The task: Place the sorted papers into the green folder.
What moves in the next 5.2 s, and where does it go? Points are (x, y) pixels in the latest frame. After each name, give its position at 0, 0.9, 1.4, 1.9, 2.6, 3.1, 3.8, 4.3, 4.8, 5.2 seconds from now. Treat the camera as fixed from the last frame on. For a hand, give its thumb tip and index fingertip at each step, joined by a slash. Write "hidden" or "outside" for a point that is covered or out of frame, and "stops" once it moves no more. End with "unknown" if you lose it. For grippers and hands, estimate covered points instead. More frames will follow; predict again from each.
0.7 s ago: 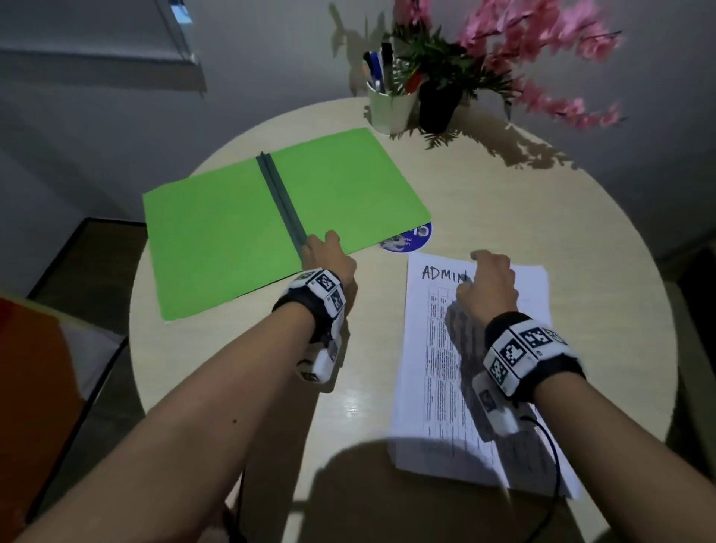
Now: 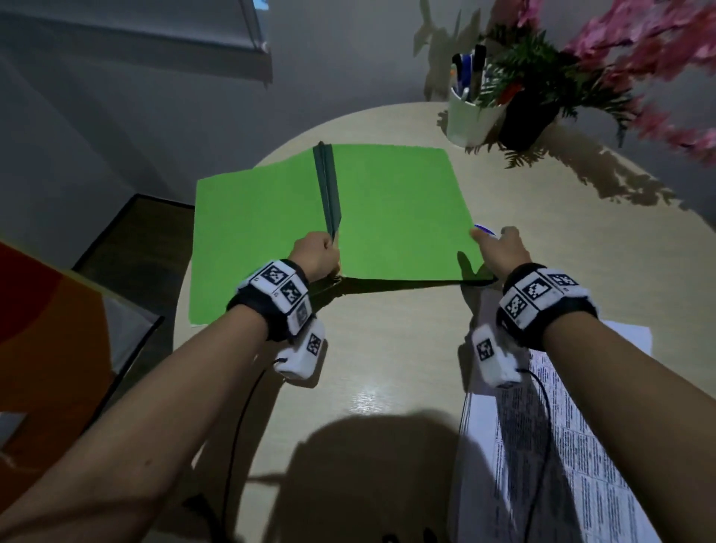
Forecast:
green folder: (331, 218) (253, 383) (255, 407) (266, 405) (266, 405) (266, 405) (266, 405) (313, 345) (320, 344) (320, 344)
stack of printed papers marked ADMIN: (554, 448) (554, 448) (554, 448) (554, 448) (582, 459) (496, 331) (411, 379) (441, 379) (417, 386) (410, 388)
left hand: (333, 249)/(337, 259) (279, 376)/(266, 378) (256, 430)/(283, 365) (273, 434)/(291, 368) (497, 463)/(470, 399) (370, 314)/(373, 323) (298, 370)/(304, 386) (313, 363)/(331, 363) (336, 368)/(340, 352) (329, 381)/(328, 348)
right hand: (472, 230)/(498, 236) (449, 403)/(464, 371) (403, 441)/(445, 404) (584, 431)/(607, 414) (644, 499)/(635, 475) (571, 388)/(591, 361) (470, 408)/(482, 381) (485, 413)/(504, 401) (475, 414)/(497, 395) (459, 406)/(529, 378)

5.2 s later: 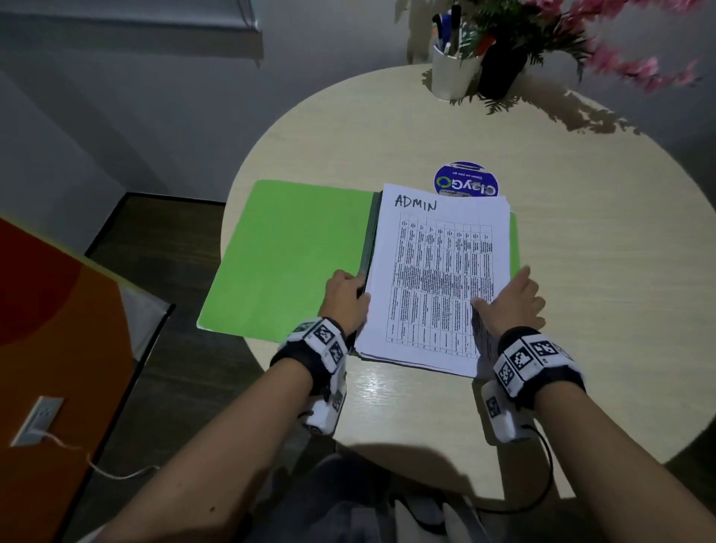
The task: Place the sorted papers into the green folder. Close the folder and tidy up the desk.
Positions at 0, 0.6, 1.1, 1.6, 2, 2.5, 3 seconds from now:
green folder: (352, 266) (347, 277) (449, 256) (447, 275) (536, 122) (512, 166) (493, 170)
stack of printed papers marked ADMIN: (434, 280) (441, 277) (441, 277) (505, 149) outside (552, 62) hidden
left hand: (365, 289)/(358, 268) (159, 248)/(182, 263) (409, 270)/(394, 247) (402, 267)/(388, 258) (433, 193)/(421, 167) (436, 228)/(423, 215) (439, 196)/(411, 181)
right hand: (472, 297)/(525, 267) (370, 360)/(359, 301) (574, 242)/(538, 254) (497, 318)/(516, 306) (619, 196)/(638, 161) (539, 243)/(578, 228) (555, 192)/(560, 195)

